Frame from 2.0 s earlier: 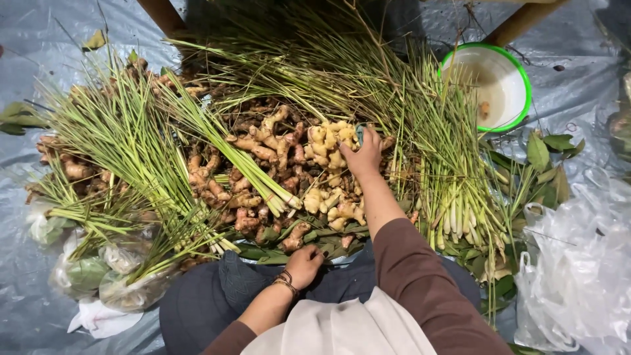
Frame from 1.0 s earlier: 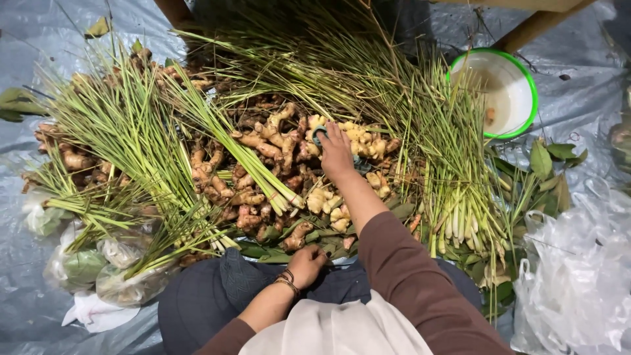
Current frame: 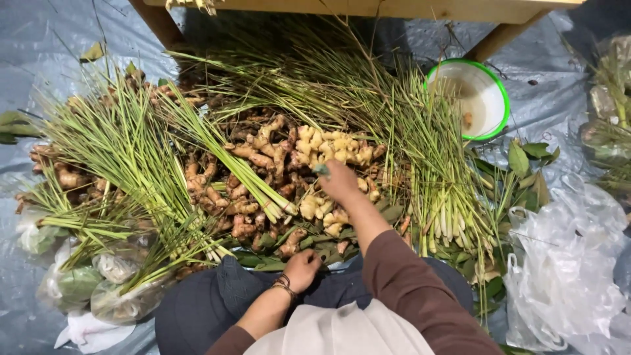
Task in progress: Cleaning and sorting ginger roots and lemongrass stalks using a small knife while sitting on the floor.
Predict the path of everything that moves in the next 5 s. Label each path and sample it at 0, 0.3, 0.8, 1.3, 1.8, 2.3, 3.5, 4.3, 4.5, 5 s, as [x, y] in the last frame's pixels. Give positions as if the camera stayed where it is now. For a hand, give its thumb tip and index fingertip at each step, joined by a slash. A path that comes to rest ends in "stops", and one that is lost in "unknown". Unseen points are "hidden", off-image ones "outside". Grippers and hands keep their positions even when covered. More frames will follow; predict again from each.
dark blue-green cloth: [321, 171] [311, 163] [342, 181] [338, 190] [354, 145] [355, 4] [317, 250] [361, 239] stops
pale yellow ginger piece: hidden hidden [324, 151] [323, 160] [348, 71] outside hidden hidden hidden hidden
left hand: [319, 260]/[317, 263] [318, 259]/[317, 262] [319, 258]/[318, 262] [321, 256]/[319, 261] [322, 257]/[322, 262] [328, 254]/[328, 259] [307, 246]/[314, 240] [344, 250]/[337, 224] [340, 246]/[345, 212] [324, 215]/[313, 202]
right hand: [320, 179]/[325, 168] [313, 167]/[315, 159] [341, 164]/[338, 153] [330, 177]/[334, 162] [364, 96]/[361, 91] outside [310, 247]/[304, 241] [367, 235]/[361, 225] stops

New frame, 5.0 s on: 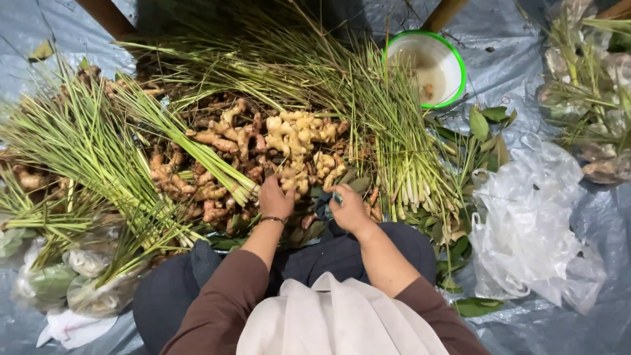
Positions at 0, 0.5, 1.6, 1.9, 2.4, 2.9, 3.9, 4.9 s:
dark blue-green cloth: [325, 204] [338, 190] [318, 212] [320, 194] [311, 222] [310, 232] [314, 225] [315, 212]
small tan-brown ginger root: hidden hidden [305, 217] [320, 227] [295, 221] [300, 238] [307, 247] [311, 243]
left hand: [292, 189]/[281, 177] [288, 186]/[283, 182] [313, 241]/[315, 238] [329, 242]/[333, 234] [289, 245]/[293, 245] [293, 232]/[300, 246] [314, 257]/[306, 237] [306, 237]/[304, 221]
right hand: [332, 201]/[325, 191] [347, 188]/[342, 177] [317, 206]/[300, 200] [316, 190]/[312, 187] [312, 230]/[302, 207] [311, 230]/[307, 225] [309, 223]/[309, 221] [314, 205]/[306, 215]

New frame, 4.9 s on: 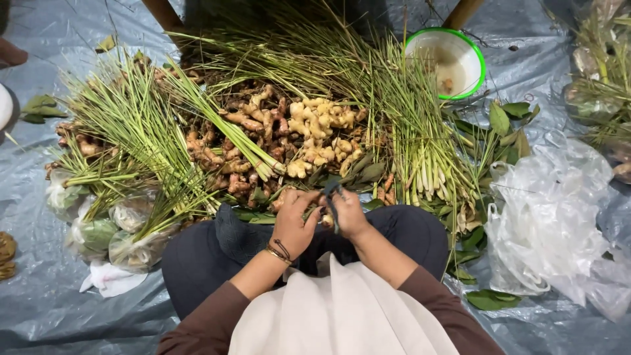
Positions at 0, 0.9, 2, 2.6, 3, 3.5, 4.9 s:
dark blue-green cloth: [332, 195] [316, 212] [327, 200] [315, 217] [319, 210] [314, 213] [340, 193]
small tan-brown ginger root: [324, 215] [314, 236] [316, 218] hidden hidden hidden [301, 205]
left hand: [320, 209]/[319, 194] [310, 221]/[311, 236] [324, 224]/[314, 227] [312, 229]/[306, 228] [313, 226]/[312, 216] [293, 205]/[296, 226] [289, 194]/[294, 217]
right hand: [331, 189]/[323, 198] [313, 217]/[312, 202] [318, 201]/[318, 204] [316, 204]/[313, 211] [319, 196]/[315, 209] [303, 220]/[306, 208] [346, 181]/[334, 194]

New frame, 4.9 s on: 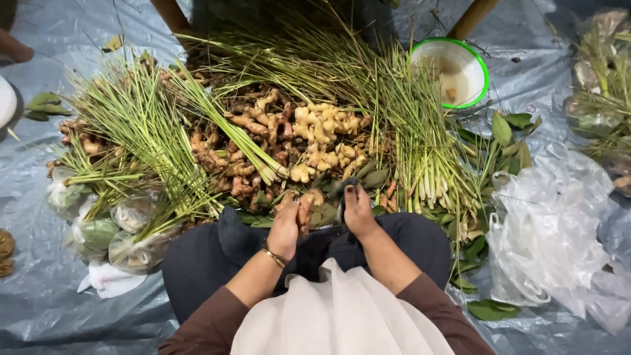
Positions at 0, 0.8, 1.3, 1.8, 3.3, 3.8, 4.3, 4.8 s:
dark blue-green cloth: [345, 197] [337, 204] [336, 206] [335, 203] [319, 220] [322, 222] [344, 200] [325, 210]
small tan-brown ginger root: [307, 208] [316, 221] [324, 222] [317, 218] [312, 234] [311, 234] [266, 180] hidden
left hand: [295, 197]/[299, 219] [323, 224]/[319, 222] [333, 231]/[316, 234] [322, 223]/[307, 229] [321, 242]/[317, 233] [314, 244]/[314, 236] [278, 183]/[276, 190] [276, 141]/[261, 118]
right hand: [351, 186]/[339, 198] [322, 204]/[325, 205] [327, 201]/[334, 201] [322, 202]/[322, 204] [308, 219]/[309, 212] [315, 219]/[322, 219] [332, 192]/[334, 205] [319, 208]/[323, 210]

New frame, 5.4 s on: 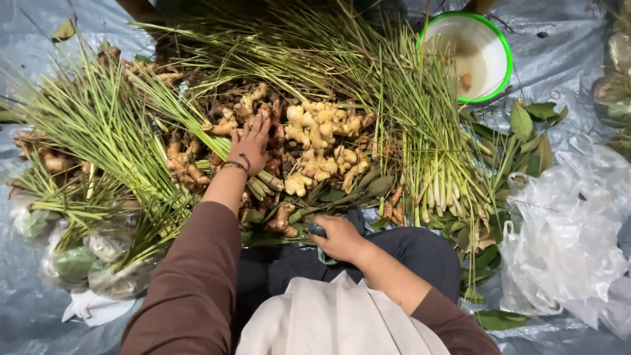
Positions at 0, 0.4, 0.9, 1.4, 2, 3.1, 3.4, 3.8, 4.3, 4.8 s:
dark blue-green cloth: [318, 235] [318, 235] [318, 231] [319, 229] [344, 208] [327, 231] [326, 238] [326, 234] [325, 229] [311, 244]
knobby reddish-brown ginger root: hidden hidden hidden hidden [303, 222] [310, 230] [309, 230] [328, 261] [296, 220] [290, 224]
left hand: [266, 154]/[267, 119] [275, 155]/[270, 144] [272, 169]/[267, 162] [273, 174]/[266, 163] [291, 204]/[291, 215] [306, 211]/[313, 202] [326, 245]/[310, 236] [341, 275]/[337, 251] [308, 238]/[302, 211] [302, 221]/[301, 224]
right hand: [312, 234]/[318, 235] [313, 233]/[318, 234] [313, 232]/[317, 232] [312, 229]/[318, 230] [360, 195]/[346, 187] [318, 236]/[316, 233] [325, 261]/[312, 221] [328, 230]/[326, 240] [332, 231]/[334, 196] [308, 256]/[307, 221]

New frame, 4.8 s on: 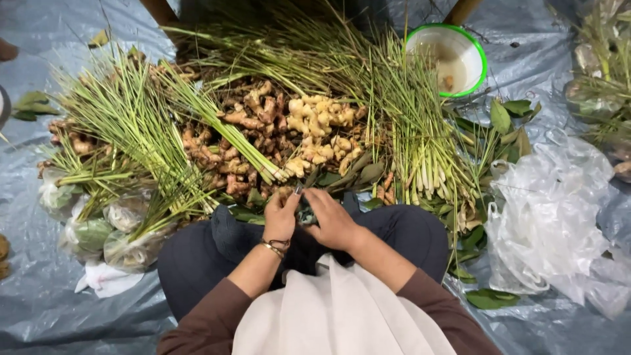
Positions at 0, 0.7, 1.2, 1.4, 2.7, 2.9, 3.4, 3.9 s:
dark blue-green cloth: [307, 212] [322, 226] [313, 211] [304, 201] [305, 227] [326, 205] [319, 224] [348, 231]
knobby reddish-brown ginger root: [288, 198] [315, 209] hidden hidden [296, 197] [293, 198] [321, 248] [323, 247]
left hand: [299, 195]/[298, 198] [326, 215]/[321, 204] [310, 188]/[299, 198] [296, 182]/[300, 201] [302, 203]/[302, 197] [299, 212]/[297, 190] [327, 256]/[322, 239] [330, 267]/[330, 241]
right hand: [304, 223]/[302, 191] [317, 242]/[309, 228] [326, 216]/[316, 194] [322, 211]/[307, 191] [322, 232]/[312, 220] [316, 218]/[318, 191] [310, 214]/[316, 223] [359, 207]/[349, 201]

